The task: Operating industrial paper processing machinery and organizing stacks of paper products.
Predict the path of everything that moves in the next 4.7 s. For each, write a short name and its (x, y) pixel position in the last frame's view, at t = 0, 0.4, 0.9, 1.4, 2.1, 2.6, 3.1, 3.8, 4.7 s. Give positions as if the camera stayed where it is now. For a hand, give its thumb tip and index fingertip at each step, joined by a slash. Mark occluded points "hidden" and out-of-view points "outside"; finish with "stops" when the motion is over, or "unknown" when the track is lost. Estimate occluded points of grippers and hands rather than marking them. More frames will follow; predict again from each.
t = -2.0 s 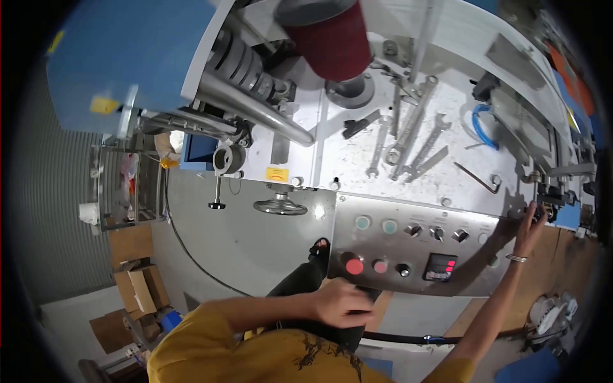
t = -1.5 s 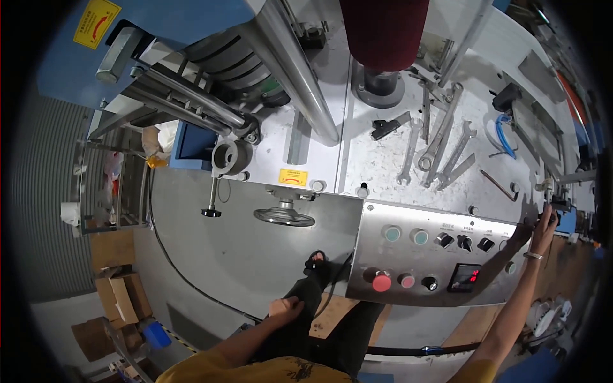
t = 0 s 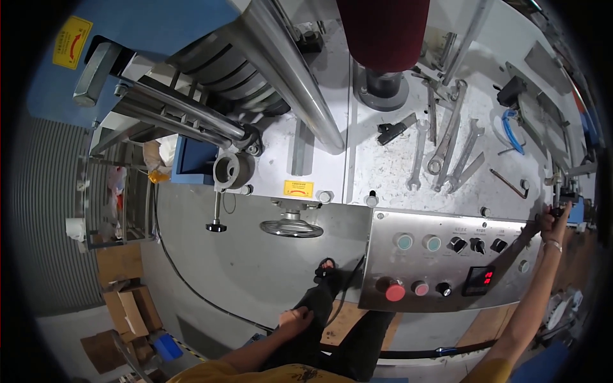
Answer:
left hand: (312, 313)/(305, 315) (313, 312)/(306, 314) (313, 311)/(306, 312) (355, 308)/(349, 306) (526, 39)/(507, 28) (502, 40)/(500, 44) (490, 32)/(486, 33) (485, 34)/(483, 34) (466, 25)/(465, 26)
right hand: (567, 200)/(553, 207) (555, 203)/(559, 204) (566, 199)/(552, 206) (569, 212)/(554, 213) (531, 282)/(523, 284) (521, 280)/(516, 282) (517, 278)/(513, 280) stops

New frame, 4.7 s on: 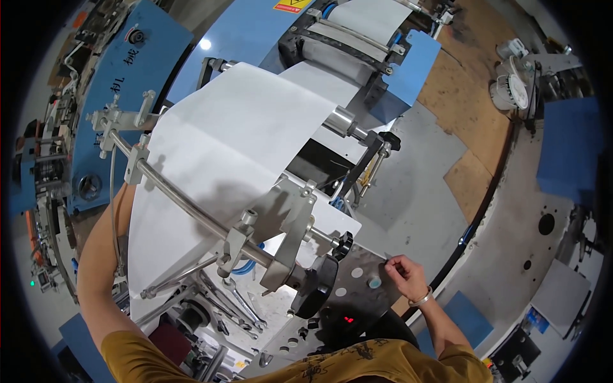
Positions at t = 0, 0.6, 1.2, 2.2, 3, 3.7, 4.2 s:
left hand: (146, 154)/(150, 145) (134, 155)/(139, 144) (83, 181)/(73, 179) (324, 361)/(319, 357) (352, 354)/(351, 355) (343, 313)/(340, 310) (352, 324)/(348, 319)
right hand: (387, 267)/(390, 265) (387, 270)/(390, 266) (395, 289)/(396, 284) (402, 327)/(407, 316) (417, 267)/(418, 261) (428, 276)/(427, 271) (402, 311)/(400, 299)

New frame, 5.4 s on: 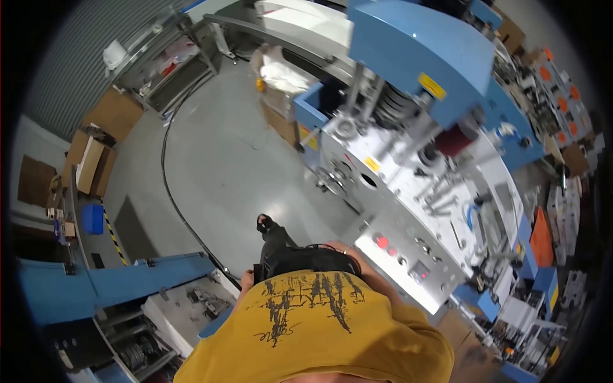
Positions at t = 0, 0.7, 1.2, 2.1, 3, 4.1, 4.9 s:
left hand: (255, 268)/(251, 272) (195, 163)/(196, 167) (194, 75)/(193, 79) (278, 7)/(277, 16) (280, 6)/(283, 15) stops
right hand: (329, 253)/(323, 250) (254, 167)/(259, 168) (241, 97)/(246, 100) (231, 54)/(237, 59) (354, 31)/(358, 36) (352, 34)/(357, 37) (347, 31)/(355, 41)

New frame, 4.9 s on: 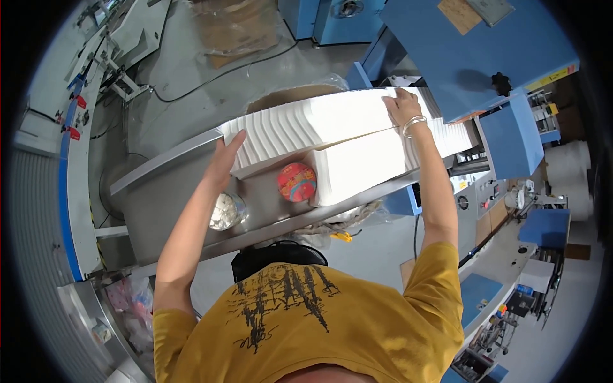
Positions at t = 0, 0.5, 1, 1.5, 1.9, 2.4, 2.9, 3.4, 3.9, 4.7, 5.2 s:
long stack of white napkins: (308, 126) (281, 126) (183, 169) (203, 160) (208, 160) (211, 163) (195, 175) (161, 214) (159, 218) (119, 229) (76, 293)
clear jar with whitish filling: (225, 212) (225, 212) (225, 212) (217, 212) (206, 224) (359, 110) (356, 119) (356, 119) (356, 119) (356, 119) hidden
left hand: (243, 132)/(237, 133) (227, 135)/(215, 139) (138, 173)/(149, 169) (149, 174)/(151, 164) (146, 178)/(149, 166) (143, 180)/(145, 172) (150, 180)/(149, 172) (128, 222)/(128, 207) (134, 224)/(133, 205) (109, 235)/(105, 213) (82, 308)/(82, 301)
right hand: (384, 100)/(390, 103) (344, 98)/(361, 105) (236, 131)/(261, 128) (223, 192)/(258, 178) (217, 227)/(231, 189) (354, 114)/(378, 93) (264, 146)/(289, 153) (227, 172)/(240, 168) (209, 195)/(225, 181) (186, 179)/(195, 155) (73, 247)/(75, 231)

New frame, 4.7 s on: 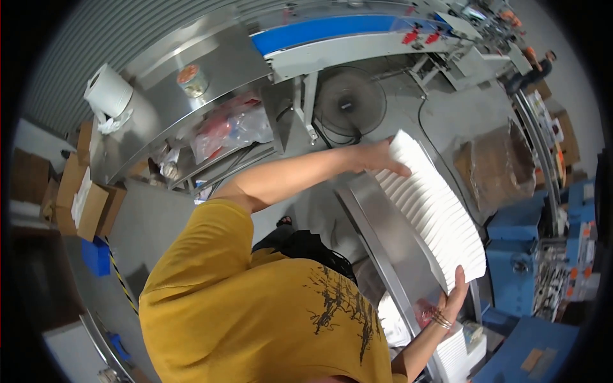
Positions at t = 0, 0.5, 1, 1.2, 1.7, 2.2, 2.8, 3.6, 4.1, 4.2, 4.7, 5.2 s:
long stack of white napkins: (436, 211) (287, 62) (213, 78) (212, 80) (190, 81) (200, 87) (199, 80) (192, 82) stops
small jar with orange patterned lid: (193, 80) (193, 80) (193, 80) (193, 80) (128, 101) (131, 102) (139, 84) stops
small white napkin bundle: hidden hidden hidden hidden hidden hidden hidden (267, 17) outside stops
small white napkin bundle: hidden hidden hidden hidden hidden hidden hidden hidden (247, 48) (248, 48) (250, 57) (250, 65)
left hand: (411, 175)/(410, 147) (243, 58)/(243, 53) (170, 77)/(162, 92) (169, 81)/(156, 96) (132, 97)/(136, 103) (129, 103)/(130, 110) (257, 61)/(241, 45) (253, 59)/(243, 52) (247, 65)/(244, 52) stops
right hand: (460, 267)/(463, 257) (350, 69)/(357, 67) (244, 49)/(248, 53) (240, 47)/(246, 52) (231, 51)/(236, 54) (233, 59)/(240, 61) (258, 54)/(256, 53) (272, 40)/(272, 44) (272, 50)/(263, 39) (258, 56)/(246, 47) stops

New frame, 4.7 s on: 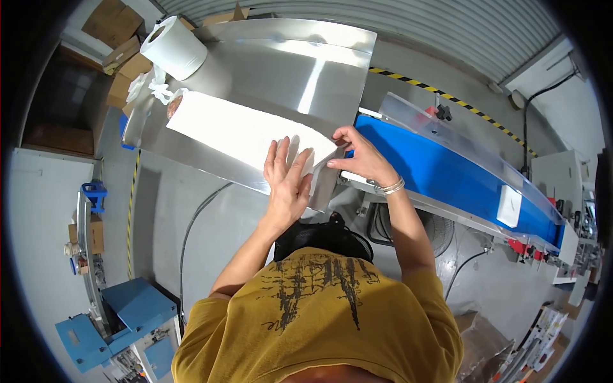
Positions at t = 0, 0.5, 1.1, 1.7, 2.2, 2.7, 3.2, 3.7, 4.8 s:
small white napkin bundle: (328, 153) (327, 155) (417, 161) (504, 199) (504, 199) (504, 199) (504, 199) hidden hidden
small white napkin bundle: hidden hidden hidden (371, 153) (523, 225) (523, 225) (523, 225) (523, 225) hidden
small white napkin bundle: hidden hidden hidden hidden hidden hidden (323, 157) (447, 171) (511, 205)
left hand: (304, 177)/(312, 155) (305, 180)/(315, 161) (300, 172)/(303, 151) (287, 168)/(289, 147) (273, 133)/(277, 118) (266, 138)/(264, 115) (294, 173)/(301, 160) (284, 164)/(289, 145) (280, 165)/(288, 152)
right hand: (330, 166)/(334, 138) (331, 165)/(333, 140) (421, 148)/(426, 153) (386, 141)/(383, 141) (363, 134)/(386, 118) (344, 156)/(360, 138) (322, 169)/(319, 146) (446, 163)/(458, 162) (310, 157)/(311, 129)

